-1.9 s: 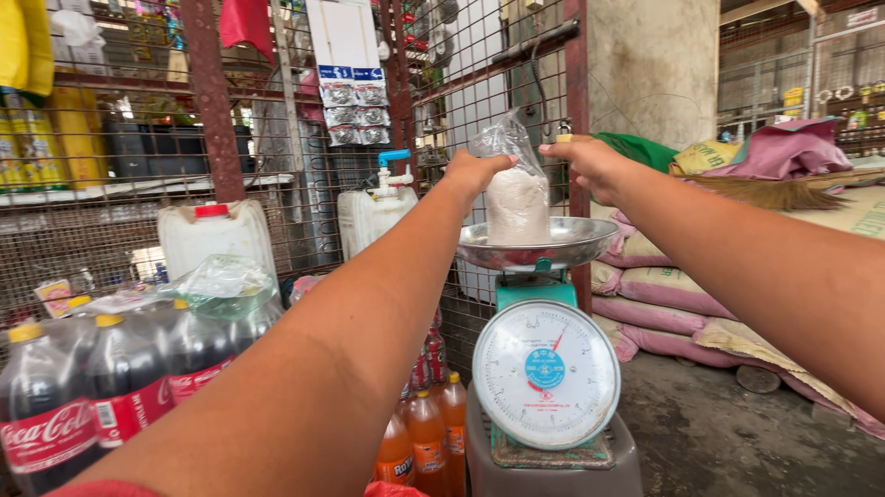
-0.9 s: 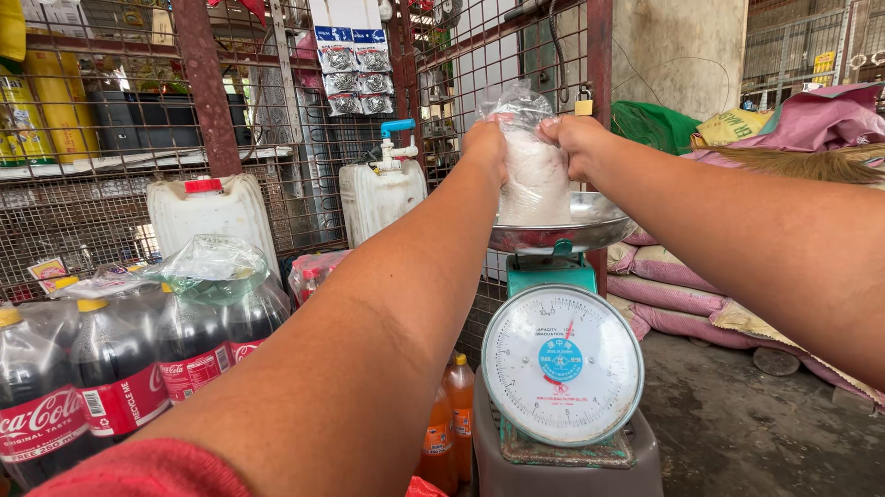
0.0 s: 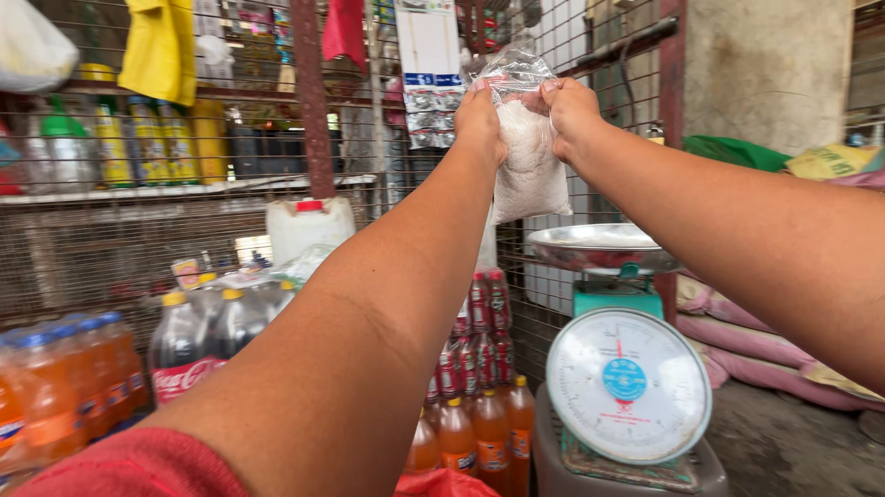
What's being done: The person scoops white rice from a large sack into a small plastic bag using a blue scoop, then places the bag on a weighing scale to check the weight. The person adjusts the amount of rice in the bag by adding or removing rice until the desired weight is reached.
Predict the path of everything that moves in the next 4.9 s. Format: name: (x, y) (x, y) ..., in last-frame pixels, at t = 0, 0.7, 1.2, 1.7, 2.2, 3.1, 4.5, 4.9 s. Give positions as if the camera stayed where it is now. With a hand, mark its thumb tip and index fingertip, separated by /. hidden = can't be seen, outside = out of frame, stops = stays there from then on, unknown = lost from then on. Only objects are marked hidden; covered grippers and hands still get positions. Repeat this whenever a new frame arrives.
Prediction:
clear plastic bag of white rice: (526, 156) (395, 272) (324, 386) outside outside outside outside outside
left hand: (479, 82)/(491, 76) (350, 198)/(368, 193) (270, 303)/(293, 299) (188, 426)/(210, 416) (179, 477)/(196, 474) outside (137, 475)/(157, 485) (144, 491)/(168, 488)
right hand: (545, 82)/(539, 88) (412, 205)/(408, 209) (346, 302)/(342, 306) (289, 415)/(280, 420) (261, 486)/(241, 489) outside (225, 449)/(229, 446) outside

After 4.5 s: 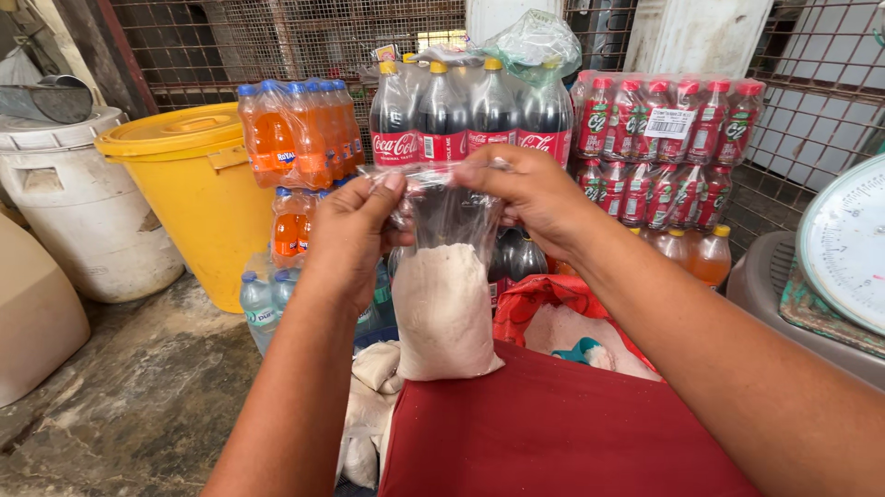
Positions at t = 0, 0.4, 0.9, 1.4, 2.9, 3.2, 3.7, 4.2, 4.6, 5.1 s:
clear plastic bag of white rice: (444, 293) (447, 292) (439, 282) (450, 285) (477, 286) (462, 270) (447, 297) (460, 288) (458, 290) (447, 296)
left hand: (399, 175)/(412, 190) (403, 191)/(416, 198) (450, 370)/(435, 317) (460, 350)/(432, 298) (450, 218)/(456, 210) (416, 198)/(435, 209) (409, 213)/(419, 219) (469, 352)/(449, 271) (472, 341)/(450, 277) (455, 302)/(437, 261)
right hand: (466, 174)/(463, 178) (451, 324)/(440, 253) (464, 370)/(450, 300) (473, 343)/(462, 282) (486, 203)/(459, 193) (493, 170)/(477, 182) (436, 258)/(424, 239) (440, 205)/(432, 230) (435, 198)/(423, 227) (410, 200)/(391, 219)

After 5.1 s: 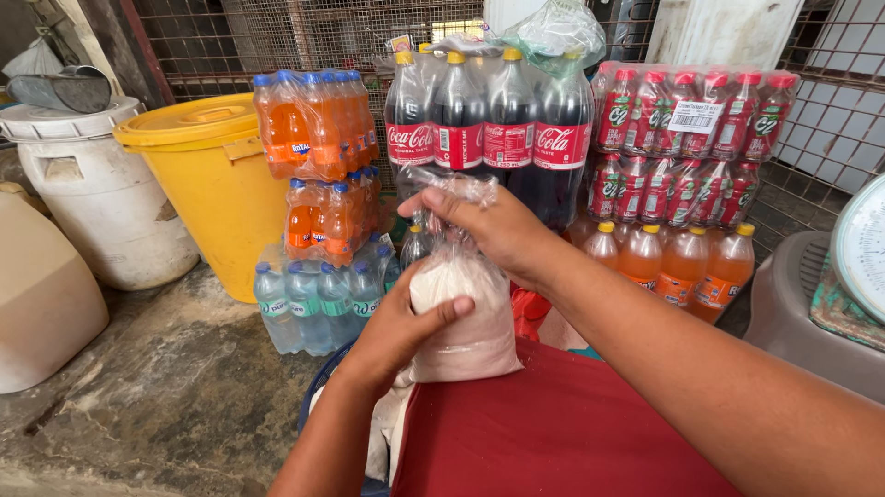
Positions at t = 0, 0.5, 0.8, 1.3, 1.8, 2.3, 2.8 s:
left hand: (471, 300)/(452, 256) (504, 271)/(507, 259) (472, 245)/(490, 243) (478, 231)/(488, 246) (459, 273)/(459, 258) (458, 198)/(479, 200) (482, 153)/(497, 160)
right hand: (427, 193)/(406, 213) (414, 181)/(413, 220) (470, 229)/(449, 188) (468, 330)/(469, 257) (469, 302)/(464, 265) (460, 256)/(452, 222) (430, 259)/(423, 252)

